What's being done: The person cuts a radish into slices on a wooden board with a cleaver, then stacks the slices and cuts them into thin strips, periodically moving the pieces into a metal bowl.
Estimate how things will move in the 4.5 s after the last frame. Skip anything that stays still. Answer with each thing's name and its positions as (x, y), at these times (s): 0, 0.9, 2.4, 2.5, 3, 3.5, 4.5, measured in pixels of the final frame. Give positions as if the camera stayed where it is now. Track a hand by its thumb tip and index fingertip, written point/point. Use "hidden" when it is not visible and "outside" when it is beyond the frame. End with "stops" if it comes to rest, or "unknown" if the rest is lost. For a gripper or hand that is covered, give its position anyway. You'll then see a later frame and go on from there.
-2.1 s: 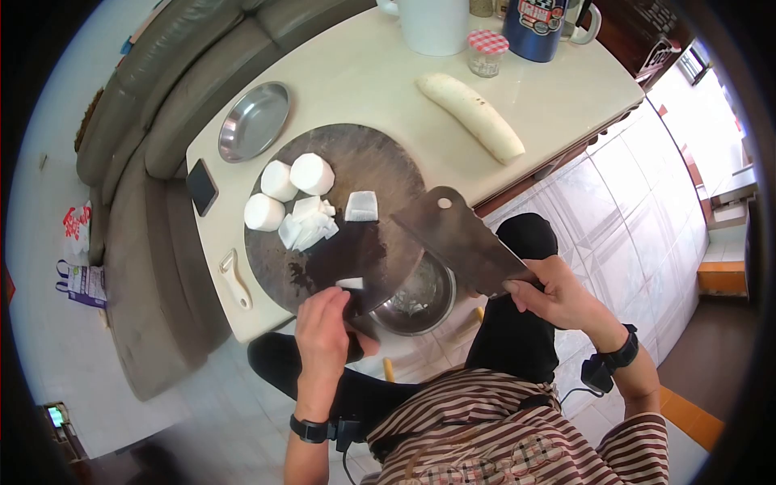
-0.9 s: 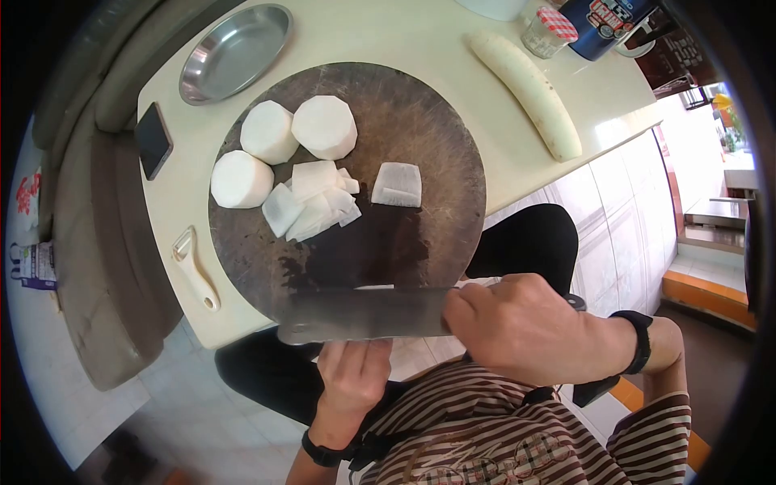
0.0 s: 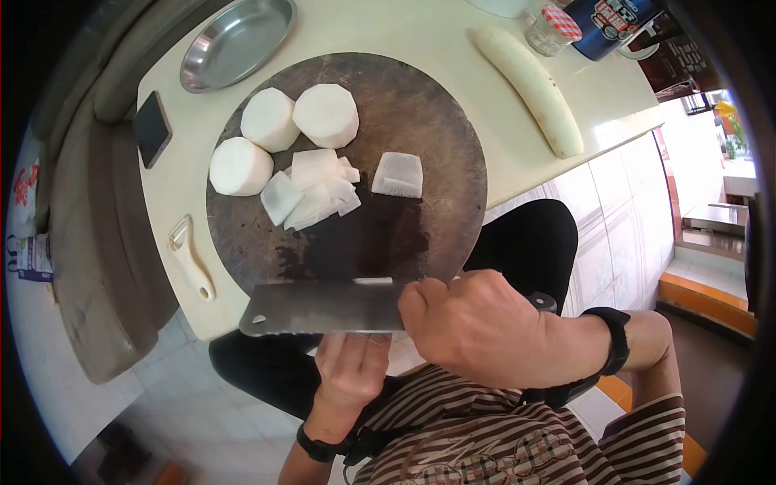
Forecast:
steel cleaver with black handle: (346, 307) (344, 286) (368, 291) (366, 292) (344, 285) (366, 255) (353, 291)
small white radish slice: hidden hidden hidden hidden hidden (392, 268) (361, 307)
left hand: (380, 328)/(384, 311) (381, 325)/(387, 304) (380, 322)/(388, 305) (380, 322)/(387, 305) (374, 330)/(377, 305) (402, 328)/(386, 290) (353, 336)/(357, 313)
right hand: (444, 328)/(441, 311) (442, 307)/(440, 299) (469, 320)/(464, 307) (468, 321)/(463, 308) (440, 308)/(437, 303) (454, 293)/(457, 284) (449, 317)/(453, 310)

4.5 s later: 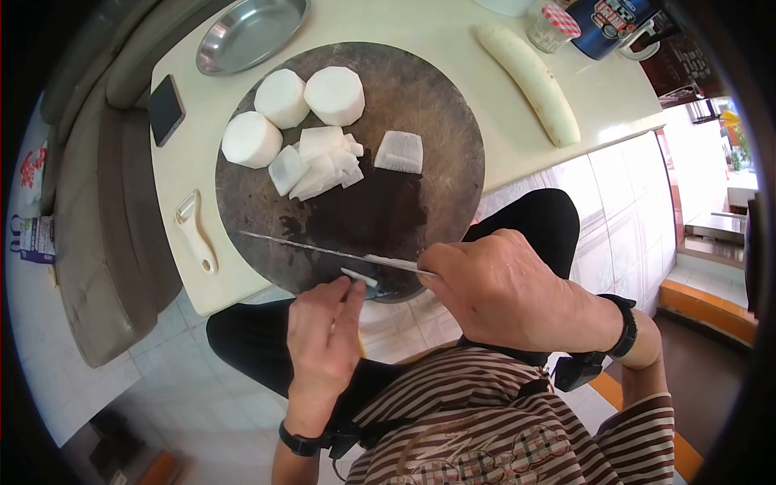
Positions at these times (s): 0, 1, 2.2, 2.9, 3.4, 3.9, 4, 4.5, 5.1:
steel cleaver with black handle: (352, 256) (364, 275) (340, 259) (369, 277) (372, 279) (350, 288) (340, 285) (358, 217) (385, 212)
left hand: (350, 309)/(355, 283) (372, 305)/(367, 285) (368, 306)/(367, 284) (366, 305)/(365, 286) unknown
right hand: (445, 286)/(450, 278) (456, 316)/(456, 296) (432, 301)/(431, 291) (457, 324)/(453, 303) (456, 328)/(454, 307) (442, 333)/(435, 318) (429, 336)/(427, 316) (426, 271)/(442, 269) (441, 275)/(448, 290)

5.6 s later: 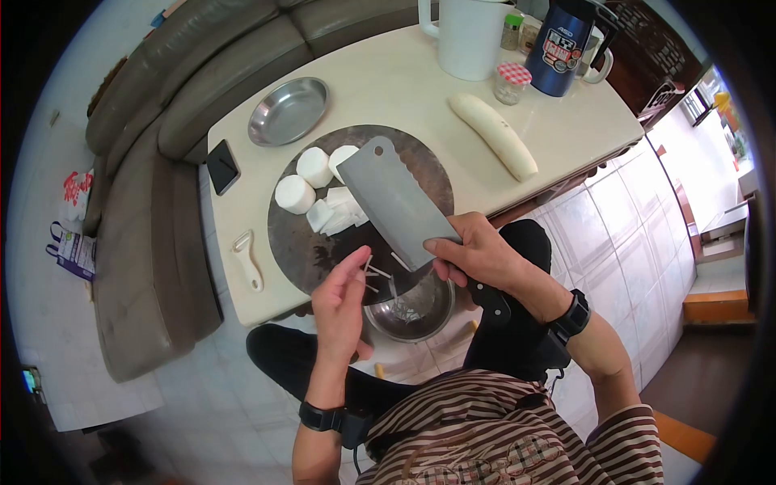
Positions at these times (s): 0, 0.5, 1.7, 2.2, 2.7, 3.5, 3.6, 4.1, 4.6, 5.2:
steel cleaver with black handle: (400, 209) (447, 200) (484, 195) (489, 195) (495, 196) (514, 197) (513, 197) (508, 196) (506, 192) (522, 196)
small white radish slice: (376, 272) hidden (398, 295) (416, 305) hidden hidden hidden hidden hidden hidden
square white radish slice: (393, 199) (393, 199) (393, 199) (393, 199) (393, 199) (393, 199) (393, 199) (393, 199) (393, 200) (384, 230)
left hand: (361, 272)/(364, 249) (414, 287)/(400, 250) (388, 304)/(385, 277) (409, 309)/(411, 297) (406, 318)/(405, 309) (405, 302)/(400, 279) (407, 309)/(401, 281) (416, 321)/(432, 303) (413, 240)/(405, 210) (405, 237)/(407, 208)
right hand: (430, 245)/(435, 261) (468, 237)/(465, 246) (507, 230)/(498, 237) (512, 231)/(505, 236) (517, 233)/(510, 237) (533, 235)/(526, 241) (532, 234)/(526, 239) (524, 232)/(520, 238) (523, 230)/(519, 238) (539, 231)/(534, 238)

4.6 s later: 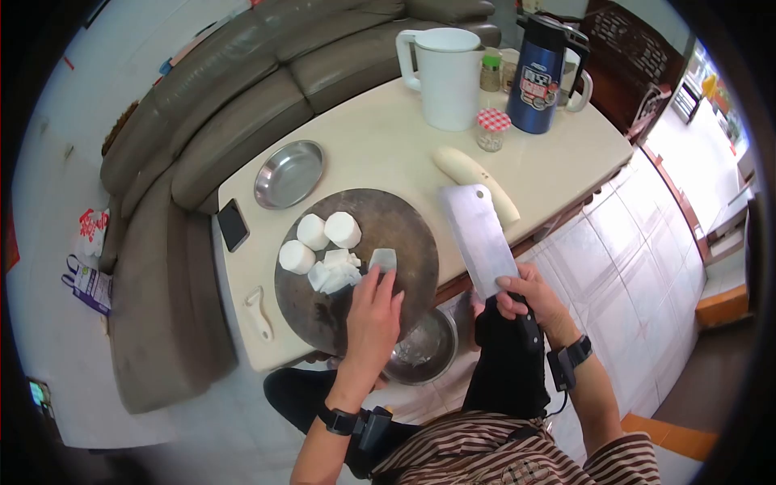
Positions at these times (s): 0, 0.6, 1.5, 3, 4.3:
steel cleaver with black handle: (483, 246) (501, 246) (424, 292) (405, 328) (386, 350)
square white radish slice: (383, 259) (376, 288) (365, 328) (362, 312) (362, 312)
left hand: (400, 297)/(390, 271) (394, 293)/(394, 267) (359, 355)/(362, 343) (340, 348)/(331, 339) (369, 367)/(361, 351)
right hand: (501, 280)/(498, 288) (518, 278)/(514, 285) (456, 332)/(458, 334) (449, 346)/(455, 339) (449, 360)/(442, 348)

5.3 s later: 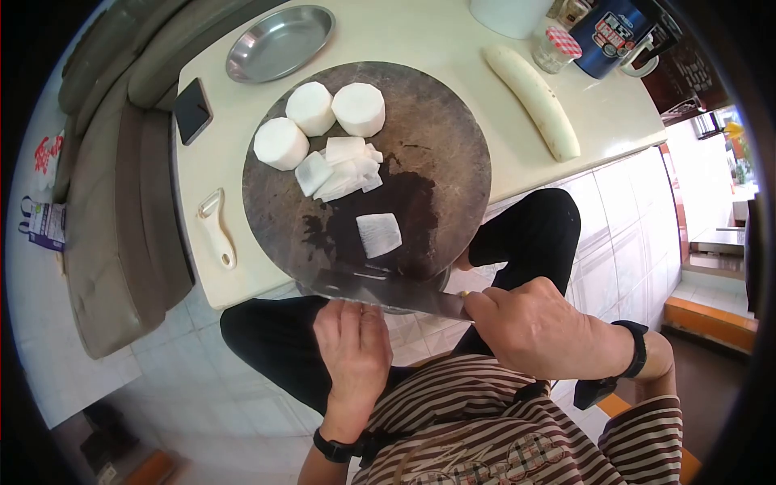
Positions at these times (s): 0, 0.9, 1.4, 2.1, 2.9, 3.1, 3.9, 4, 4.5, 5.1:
steel cleaver with black handle: (400, 295) (403, 293) (455, 234) (444, 248) (402, 253) (381, 246) (366, 248) (360, 241) (371, 257) (369, 253)
square white radish slice: (378, 234) (378, 234) (379, 234) (404, 257) (391, 234) (391, 231) (394, 232) (392, 230) (399, 236) (397, 239)
left hand: (373, 316)/(370, 300) (374, 315)/(369, 299) (401, 282)/(388, 244) (400, 277)/(403, 252) (402, 284)/(396, 269) (400, 282)/(399, 266) (399, 287)/(399, 270) (401, 286)/(399, 270) (394, 286)/(398, 275) (393, 291)/(401, 272)
right hand: (494, 331)/(490, 315) (497, 325)/(494, 313) (528, 281)/(539, 280) (529, 288)/(530, 281) (485, 289)/(488, 277) (464, 279)/(465, 267) (448, 280)/(448, 272) (443, 278)/(443, 269) (460, 286)/(460, 273) (458, 282)/(456, 272)

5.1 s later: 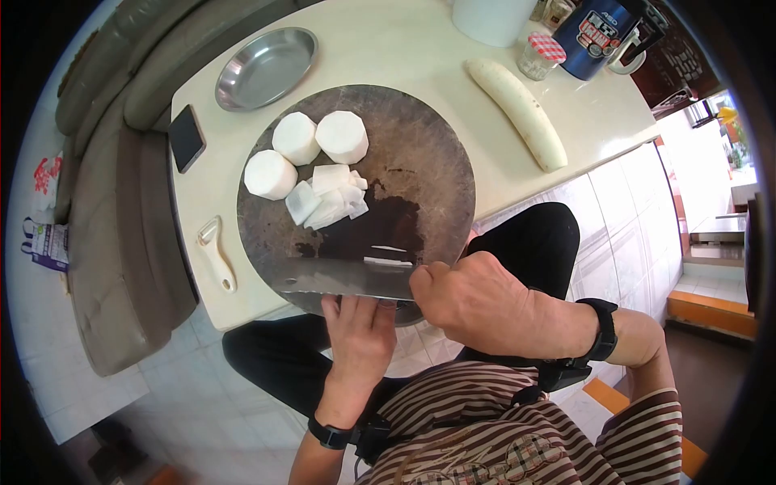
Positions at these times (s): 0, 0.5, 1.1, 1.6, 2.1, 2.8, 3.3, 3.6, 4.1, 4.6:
steel cleaver with black handle: (358, 279) (360, 281) (361, 282) (355, 279) (348, 275) (351, 275) (345, 285) (361, 289) (354, 276) (341, 282)
right hand: (444, 302)/(441, 293) (447, 302)/(449, 293) (448, 303)/(447, 293) (440, 303)/(440, 292) (435, 299)/(436, 290) (436, 298)/(436, 290) (432, 304)/(429, 294) (453, 306)/(451, 297) (439, 298)/(440, 287) (433, 299)/(425, 291)

